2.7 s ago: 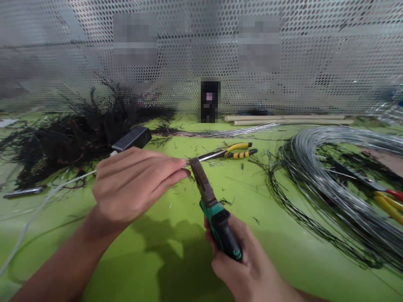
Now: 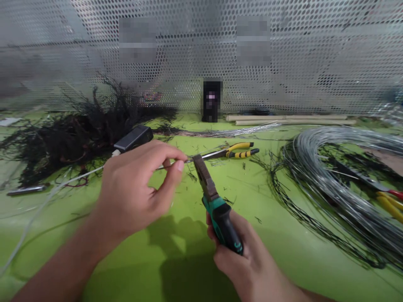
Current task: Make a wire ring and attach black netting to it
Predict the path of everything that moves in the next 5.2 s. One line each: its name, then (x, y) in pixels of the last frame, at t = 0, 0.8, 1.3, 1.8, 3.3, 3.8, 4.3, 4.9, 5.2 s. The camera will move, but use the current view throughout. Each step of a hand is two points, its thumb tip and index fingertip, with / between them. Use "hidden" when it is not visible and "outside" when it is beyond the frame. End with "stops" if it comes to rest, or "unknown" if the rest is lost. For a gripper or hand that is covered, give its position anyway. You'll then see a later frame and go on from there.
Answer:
silver wire ring: (190, 160) (177, 173) (179, 172) (179, 173) (187, 165) (185, 168) (185, 165) (187, 166) (192, 163)
left hand: (182, 164)/(187, 164) (171, 173)/(176, 173) (173, 172)/(177, 174) (177, 173)/(179, 176) (181, 168)/(184, 179) (180, 171)/(179, 190) (184, 169)/(183, 181) (184, 169)/(182, 187) (181, 173)/(189, 169)
right hand: (209, 254)/(207, 232) (226, 251)/(217, 231) (227, 254)/(222, 234) (223, 252)/(221, 235) (224, 242)/(217, 225) (222, 246)/(214, 222) (219, 254)/(213, 241) (212, 256)/(209, 240) (216, 245)/(210, 221)

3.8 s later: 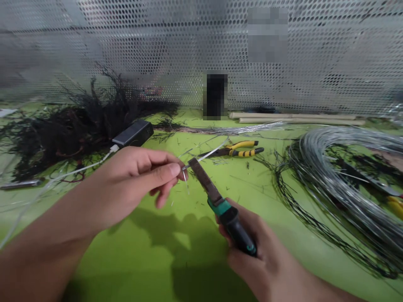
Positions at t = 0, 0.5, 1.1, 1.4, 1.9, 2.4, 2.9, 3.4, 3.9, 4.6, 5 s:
green and black combination pliers: (222, 209) (219, 209) (219, 214) (225, 208) (227, 213) (220, 209) (221, 203) (222, 203) (219, 201) (219, 197) (220, 198)
silver wire ring: (187, 166) (187, 163) (190, 164) (195, 161) (198, 163) (192, 161) (195, 155) (195, 155) (191, 157) (194, 154) (195, 154)
left hand: (182, 169)/(180, 190) (187, 167)/(186, 181) (187, 167)/(185, 187) (183, 172)/(192, 167) (188, 164)/(191, 164) (191, 165)/(193, 181) (178, 170)/(196, 175) (184, 161)/(202, 153) (190, 161)/(190, 148) (182, 166)/(195, 166) (189, 166)/(190, 161)
right hand: (225, 250)/(216, 223) (222, 259)/(215, 245) (215, 261)/(212, 243) (219, 248)/(212, 222) (221, 248)/(214, 223) (220, 254)/(215, 237) (216, 252)/(215, 228) (218, 248)/(217, 226) stops

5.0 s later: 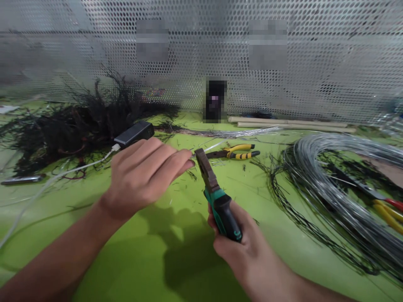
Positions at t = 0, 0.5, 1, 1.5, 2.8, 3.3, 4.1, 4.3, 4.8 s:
left hand: (189, 165)/(190, 160) (187, 159)/(187, 164) (178, 164)/(193, 163) (183, 162)/(189, 160) (184, 164)/(191, 161) (191, 160)/(193, 162) (182, 160)/(192, 156) (180, 161)/(191, 157) (191, 155)/(191, 156)
right hand: (213, 242)/(212, 223) (217, 246)/(217, 233) (219, 246)/(217, 231) (215, 247)/(216, 229) (212, 241)/(213, 224) (216, 247)/(217, 229) (214, 242)/(214, 224) (215, 243)/(215, 227) (213, 241)/(214, 223)

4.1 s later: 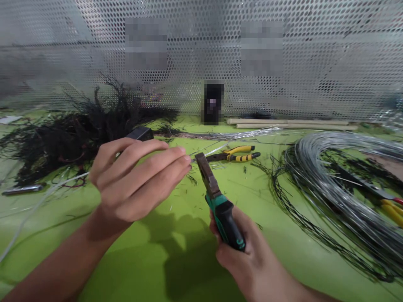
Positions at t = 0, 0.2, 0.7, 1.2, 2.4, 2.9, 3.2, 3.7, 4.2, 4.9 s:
green and black combination pliers: (219, 202) (218, 203) (217, 200) (216, 201) (219, 205) (219, 209) (230, 205) (256, 201) (257, 191) (250, 210)
silver wire ring: (193, 160) (193, 160) (193, 159) (192, 160) (194, 162) (189, 159) (186, 160) (196, 169) (192, 160) (178, 162)
left hand: (180, 166)/(190, 162) (178, 167)/(189, 163) (189, 161)/(190, 161) (182, 168)/(187, 169) (185, 166)/(192, 166) (180, 164)/(185, 158) (173, 165)/(178, 166) (177, 183)/(188, 173) (172, 168)/(183, 164) (136, 140)/(150, 133)
right hand: (216, 250)/(216, 231) (217, 251)/(217, 234) (215, 250)/(215, 229) (214, 252)/(212, 226) (213, 256)/(214, 233) (218, 251)/(209, 231) (225, 242)/(216, 225) (239, 233)/(229, 220) (249, 228)/(237, 205) (271, 278)/(227, 229)

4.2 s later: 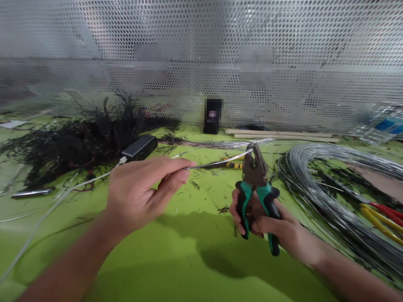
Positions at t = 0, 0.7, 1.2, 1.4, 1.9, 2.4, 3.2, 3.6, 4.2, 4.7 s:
green and black combination pliers: (256, 194) (250, 209) (233, 216) (236, 217) stops
silver wire ring: (201, 166) (192, 167) (205, 165) (213, 162) (203, 172) (271, 122) (246, 138) (250, 138) (252, 133) (230, 46)
left hand: (189, 172)/(198, 168) (160, 148)/(170, 143) (155, 143)/(169, 142) (149, 134)/(155, 139) (167, 157)/(183, 160) (229, 88)/(237, 112) (202, 103)/(213, 115) (207, 84)/(230, 84) (183, 121)/(190, 98) (109, 24)/(122, 23)
right hand: (250, 227)/(238, 207) (269, 263)/(231, 227) (231, 224)/(240, 216) (295, 179)/(315, 204) (235, 129)/(227, 138) (331, 93)/(331, 86) (313, 87)/(295, 124) (320, 85)/(302, 103) (318, 84)/(299, 115) unknown

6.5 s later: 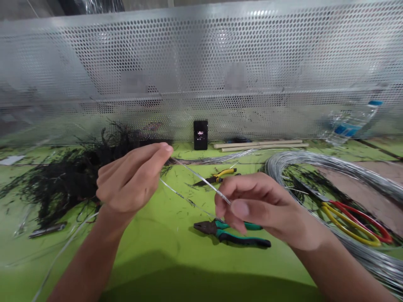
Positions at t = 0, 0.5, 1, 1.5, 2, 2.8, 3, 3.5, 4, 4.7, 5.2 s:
silver wire ring: (196, 186) (208, 197) (217, 228) (218, 196) (214, 188) (211, 194) (213, 201) (213, 211) (205, 234) (210, 231) (211, 223)
left hand: (159, 156)/(181, 151) (172, 183)/(191, 184) (177, 221)/(198, 229) (178, 191)/(184, 186) (165, 175)/(175, 160) (180, 167)/(187, 162) (191, 171)/(196, 173) (209, 191)/(214, 197) (201, 193)/(198, 209) (205, 211)/(213, 212) (205, 215)/(211, 225)
right hand: (229, 206)/(222, 219) (257, 184)/(265, 207) (252, 170)/(258, 198) (261, 176)/(266, 201) (260, 172)/(255, 197) (228, 160)/(228, 175) (229, 162)/(225, 169) (219, 188)/(215, 191) (213, 197)/(230, 214) (214, 222)/(222, 230) (223, 217)/(235, 240)

